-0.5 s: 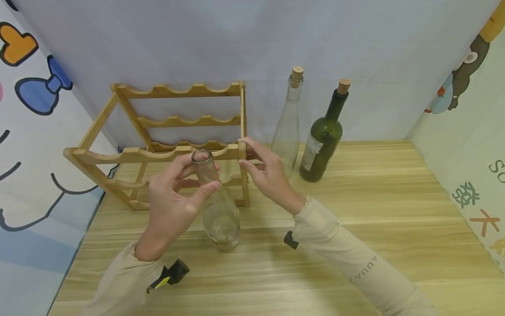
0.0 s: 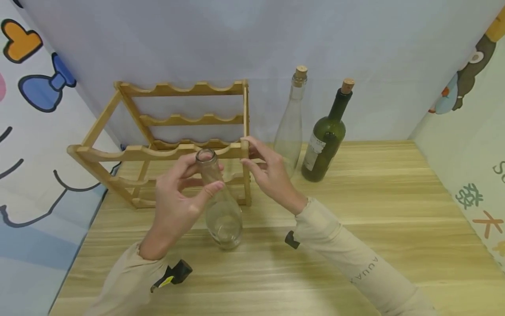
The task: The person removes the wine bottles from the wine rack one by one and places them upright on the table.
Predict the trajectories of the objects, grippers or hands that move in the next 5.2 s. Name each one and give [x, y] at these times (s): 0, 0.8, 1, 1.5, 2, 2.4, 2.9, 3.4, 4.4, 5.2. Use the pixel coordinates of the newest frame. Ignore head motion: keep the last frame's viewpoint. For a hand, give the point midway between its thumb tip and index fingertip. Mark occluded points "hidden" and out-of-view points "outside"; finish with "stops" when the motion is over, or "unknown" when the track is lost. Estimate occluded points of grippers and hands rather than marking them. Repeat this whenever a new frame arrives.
clear glass bottle without cork: [220, 207] [219, 208] [219, 208] [219, 208] [219, 208] [219, 208] [218, 209] [226, 208] [264, 204] [295, 198]
left hand: [216, 170] [202, 170] [189, 166] [149, 159] [97, 150] [94, 143] [97, 146] stops
right hand: [240, 150] [240, 152] [244, 154] [242, 163] [223, 170] [205, 188] [203, 191] [215, 190] [255, 183] [289, 177]

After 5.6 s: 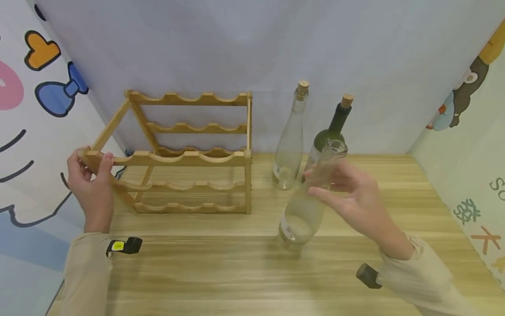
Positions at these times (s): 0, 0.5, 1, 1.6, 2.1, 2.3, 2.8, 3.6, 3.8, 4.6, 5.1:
clear glass bottle without cork: [308, 202] [322, 199] [335, 193] [352, 185] [364, 175] [369, 171] [377, 159] [373, 148] [371, 146] [366, 147] [364, 147]
right hand: [306, 184] [320, 181] [337, 174] [354, 163] [365, 153] [370, 149] [377, 137] [373, 124] [371, 123] [365, 124] [364, 123]

